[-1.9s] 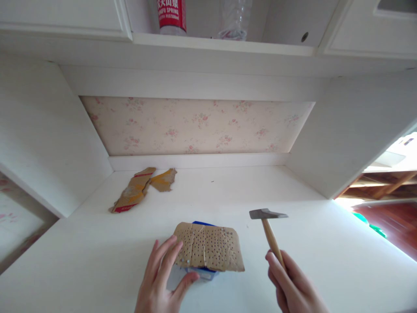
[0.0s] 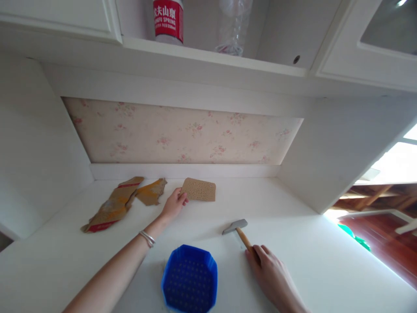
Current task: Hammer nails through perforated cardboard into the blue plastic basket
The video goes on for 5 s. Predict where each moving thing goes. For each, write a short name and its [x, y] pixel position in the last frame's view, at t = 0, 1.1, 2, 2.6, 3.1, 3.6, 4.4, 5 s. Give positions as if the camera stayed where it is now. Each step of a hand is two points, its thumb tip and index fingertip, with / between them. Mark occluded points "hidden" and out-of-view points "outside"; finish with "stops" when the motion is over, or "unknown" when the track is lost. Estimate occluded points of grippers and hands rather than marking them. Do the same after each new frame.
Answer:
wooden-handled hammer: [248, 246] [238, 236] [232, 230] stops
perforated cardboard sheet: [199, 190] [197, 189] [197, 189] [197, 189] [197, 189] [197, 189] [196, 190] [185, 195]
left hand: [187, 193]/[186, 192] [169, 211]/[161, 228] [175, 220]/[165, 229] [178, 219]/[166, 231] [178, 220]/[164, 232] [178, 220]/[165, 232] [177, 219]/[165, 231] [179, 218]/[180, 220]
right hand: [250, 249]/[250, 260] [245, 241]/[248, 250] [209, 215]/[210, 229] [206, 218]/[207, 231] [208, 218]/[205, 228] [206, 220]/[206, 218] [208, 189]/[210, 184] [196, 205]/[199, 204]

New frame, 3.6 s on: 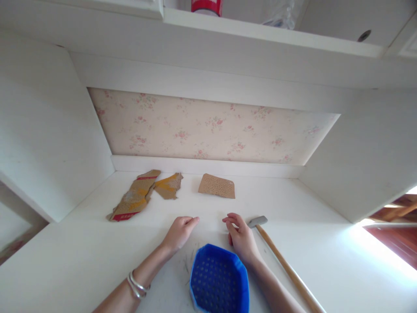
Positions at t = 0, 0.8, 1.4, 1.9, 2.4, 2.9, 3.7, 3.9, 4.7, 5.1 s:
perforated cardboard sheet: [217, 186] [214, 187] [208, 193] [205, 190] [204, 195] [203, 196] [200, 195] [199, 195] [201, 195] [204, 196]
left hand: [199, 217]/[186, 229] [198, 216]/[186, 227] [201, 215]/[200, 217] [210, 206]/[201, 202] [210, 210]/[208, 206] [210, 210]/[206, 207] [208, 208]/[203, 202] [208, 208]/[203, 202] [206, 209]/[203, 206] [207, 211]/[205, 208]
right hand: [228, 220]/[227, 217] [226, 186]/[228, 181] [219, 203]/[220, 203] [222, 210]/[219, 203] [218, 214]/[212, 207] [218, 216]/[211, 212] [214, 215]/[212, 214] [216, 215]/[210, 216] [218, 209]/[213, 208] [217, 211]/[214, 215]

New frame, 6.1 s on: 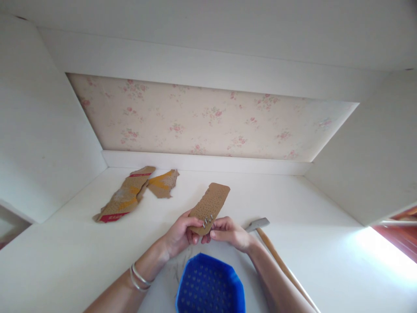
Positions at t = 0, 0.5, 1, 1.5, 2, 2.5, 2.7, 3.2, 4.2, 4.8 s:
perforated cardboard sheet: [209, 208] [210, 209] [212, 209] [208, 206] [207, 205] [198, 192] [205, 195] [209, 194] [186, 187] [190, 188]
bunch of metal nails: [208, 221] [210, 222] [211, 224] [207, 219] [209, 221] [210, 211] [208, 212] [206, 215] [210, 210] [210, 211]
left hand: [204, 224]/[209, 226] [206, 227]/[210, 219] [207, 229]/[212, 221] [205, 223]/[208, 219] [206, 223]/[208, 214] [203, 215]/[196, 204] [203, 218]/[200, 212] [199, 216]/[199, 211] [196, 205]/[188, 198] [198, 205]/[192, 199]
right hand: [211, 234]/[203, 238] [211, 235]/[207, 246] [212, 236]/[208, 244] [211, 228]/[211, 235] [213, 223]/[212, 232] [205, 215]/[207, 205] [205, 214]/[206, 213] [208, 217]/[204, 220] [214, 216]/[209, 219] [213, 213]/[210, 214]

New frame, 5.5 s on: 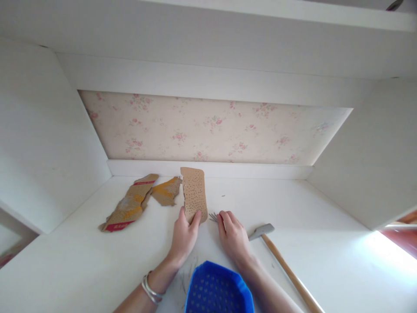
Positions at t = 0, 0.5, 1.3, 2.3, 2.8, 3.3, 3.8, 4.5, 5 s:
perforated cardboard sheet: [194, 195] [199, 202] [214, 227] [212, 240] [211, 241] [211, 242] [211, 244] [204, 237] [204, 238]
left hand: [198, 210]/[194, 205] [198, 209]/[198, 202] [209, 223]/[212, 220] [213, 225]/[209, 234] [213, 226]/[208, 237] [211, 222]/[210, 212] [214, 226]/[212, 211] [204, 213]/[203, 205] [212, 223]/[205, 207]
right hand: [221, 218]/[216, 219] [218, 220]/[214, 218] [219, 223]/[215, 215] [223, 222]/[217, 219] [225, 223]/[220, 230] [219, 224]/[214, 222] [220, 224]/[215, 227] [221, 221]/[216, 227] [219, 221]/[217, 231]

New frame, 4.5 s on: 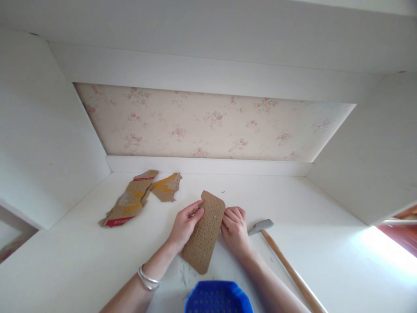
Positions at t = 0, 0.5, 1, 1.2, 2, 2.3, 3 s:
perforated cardboard sheet: [204, 232] [204, 233] [204, 226] [205, 224] [195, 215] [199, 219] [198, 228]
left hand: [204, 209]/[204, 201] [212, 219]/[205, 203] [205, 211]/[200, 199] [206, 212]/[200, 198] [190, 202]/[182, 194] [197, 205]/[190, 195] [192, 214]/[189, 198]
right hand: [221, 217]/[216, 223] [219, 216]/[217, 226] [227, 214]/[219, 207] [225, 215]/[220, 206] [222, 214]/[217, 216] [223, 213]/[218, 208] [188, 204]/[191, 204]

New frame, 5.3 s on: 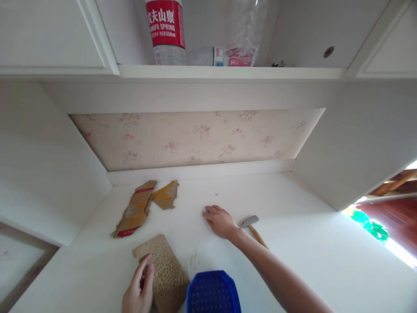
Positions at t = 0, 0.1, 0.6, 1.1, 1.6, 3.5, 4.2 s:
perforated cardboard sheet: [163, 272] [163, 274] [150, 274] [149, 253] [177, 264] [219, 252] [218, 251]
blue plastic basket: [213, 294] [213, 294] [213, 294] [212, 292] [214, 261] stops
left hand: [152, 264]/[151, 258] [150, 266]/[148, 256] [137, 272]/[113, 270] [142, 263]/[132, 269] [152, 271]/[149, 276] unknown
right hand: [207, 221]/[205, 214] [206, 221]/[204, 215] [225, 225]/[220, 225] [227, 312]/[227, 298] [240, 255]/[235, 244] unknown

